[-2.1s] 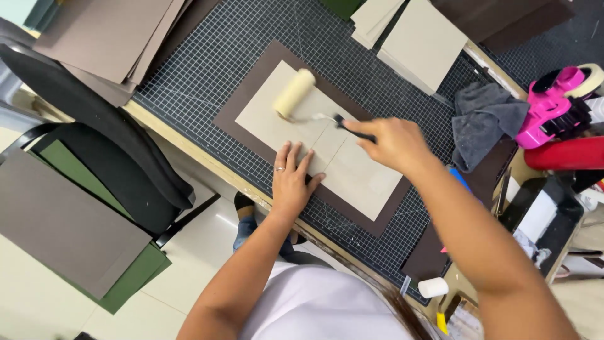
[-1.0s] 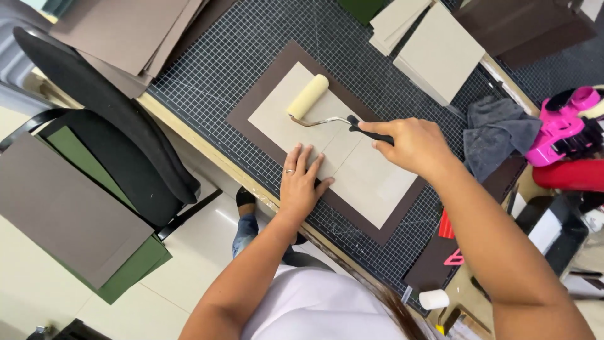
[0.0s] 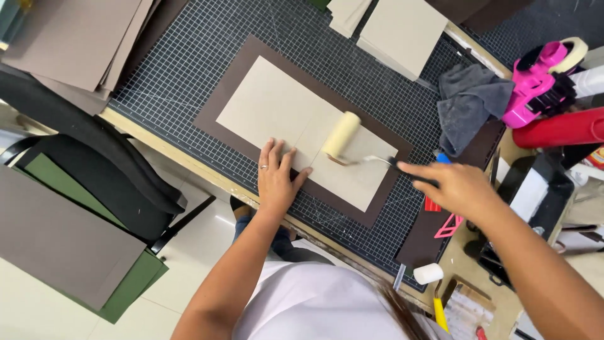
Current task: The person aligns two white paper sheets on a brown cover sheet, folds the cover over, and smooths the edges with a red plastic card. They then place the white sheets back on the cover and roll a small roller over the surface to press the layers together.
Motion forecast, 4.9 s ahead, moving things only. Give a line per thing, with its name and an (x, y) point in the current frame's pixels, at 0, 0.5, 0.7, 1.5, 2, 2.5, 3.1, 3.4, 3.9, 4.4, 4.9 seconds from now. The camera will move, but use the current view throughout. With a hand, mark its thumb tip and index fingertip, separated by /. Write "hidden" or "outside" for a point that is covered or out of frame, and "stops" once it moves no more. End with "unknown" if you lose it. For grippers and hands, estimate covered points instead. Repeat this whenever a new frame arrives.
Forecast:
cream paint roller with black handle: (341, 135) (358, 144) (366, 151) (390, 161) (574, 195) (545, 210) (542, 243) (551, 236) (544, 231) (557, 215) (377, 197)
right hand: (414, 180)/(396, 163) (432, 193)/(413, 176) (442, 201)/(425, 182) (465, 217)/(451, 200) (559, 272)/(570, 258) (533, 269)/(541, 258) (564, 304)/(557, 286) (572, 297)/(562, 281) (566, 287)/(557, 273) (569, 283)/(572, 265) (452, 254)/(432, 238)

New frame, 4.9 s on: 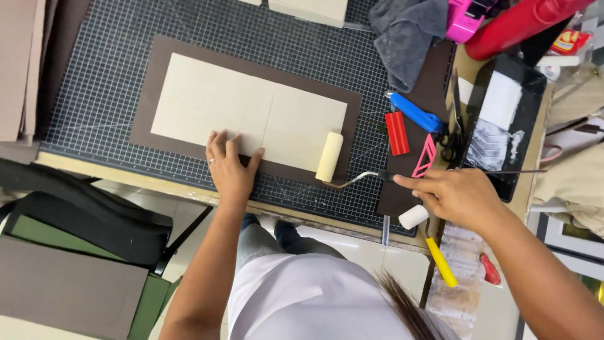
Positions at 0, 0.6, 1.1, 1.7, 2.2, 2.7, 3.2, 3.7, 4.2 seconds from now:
cream paint roller with black handle: (329, 157) (314, 151) (281, 146) (226, 135) (162, 125) (137, 119) (131, 119) (140, 122) (193, 130)
left hand: (261, 150)/(238, 140) (260, 152)/(238, 140) (241, 146)/(236, 142) (155, 140)/(154, 112) (139, 127)/(135, 93) (110, 114)/(115, 69) (107, 108)/(108, 64) (123, 116)/(128, 84) (132, 122)/(148, 114)
right hand: (416, 190)/(393, 180) (404, 186)/(384, 177) (366, 173)/(351, 165) (313, 158)/(295, 146) (249, 143)/(240, 136) (228, 139)/(209, 126) (223, 141)/(204, 128) (229, 145)/(222, 139) (279, 153)/(266, 146)

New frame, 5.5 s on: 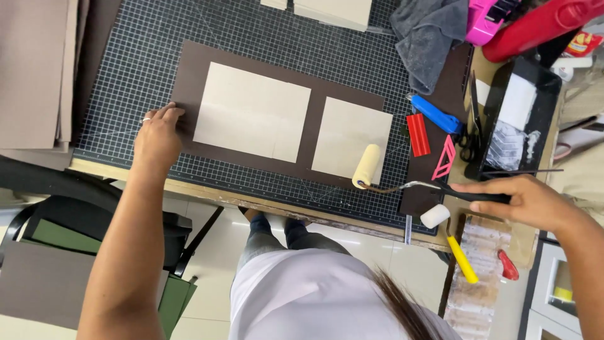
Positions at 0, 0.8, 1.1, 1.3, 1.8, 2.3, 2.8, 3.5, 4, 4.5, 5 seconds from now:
cream paint roller with black handle: (366, 166) (211, 100) (180, 83) (209, 70) (211, 78) (218, 46) (290, 80) (278, 81) (332, 108) (336, 106) (377, 99)
square white sheet: (351, 140) (358, 145) (358, 145) (358, 145) (358, 145) (358, 145) (358, 145) (358, 145) (355, 142) (354, 133) (351, 125)
left hand: (159, 134)/(178, 112) (179, 130)/(195, 122) (175, 130)/(191, 120) (173, 123)/(187, 113) (184, 113)/(195, 107) (174, 127)/(179, 100) (232, 161)/(236, 139) (265, 192)/(268, 177) (300, 199)/(303, 186) (302, 197)/(306, 184) (318, 194)/(323, 182)
right hand: (472, 208)/(453, 186) (299, 119)/(284, 110) (275, 108)/(259, 95) (305, 106)/(291, 92) (297, 100)/(282, 91) (313, 94)/(299, 78) (322, 170)/(320, 146) (281, 165)/(289, 144) (326, 187)/(334, 168) (327, 183)/(336, 165) (366, 175)/(376, 157)

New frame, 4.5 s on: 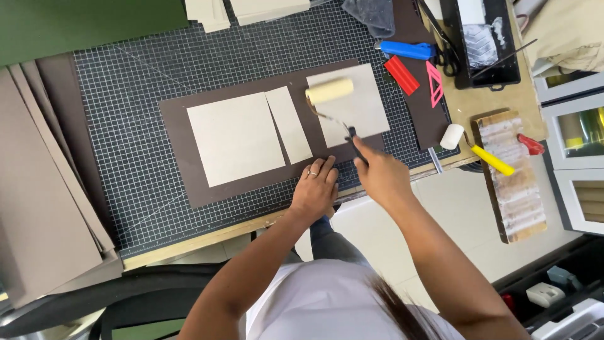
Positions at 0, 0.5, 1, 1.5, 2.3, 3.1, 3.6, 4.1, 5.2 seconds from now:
cream paint roller with black handle: (330, 92) (362, 65) (361, 84) (364, 101) (365, 102) (346, 68) (383, 124) (373, 115) (452, 44)
square white sheet: (348, 106) (342, 100) (338, 99) (332, 111) stops
left hand: (336, 186)/(334, 173) (350, 175)/(348, 162) (351, 172)/(350, 158) (353, 172)/(350, 158) (352, 175)/(352, 158) (351, 177)/(351, 160) (348, 181)/(351, 168) (319, 179)/(319, 167) (327, 177)/(326, 169)
right hand: (358, 161)/(356, 142) (387, 137)/(386, 117) (389, 152)/(385, 132) (406, 165)/(400, 148) (407, 170)/(401, 152) (379, 137)/(375, 118) (445, 192)/(434, 167) (474, 108)/(444, 108) (547, 94)/(537, 72)

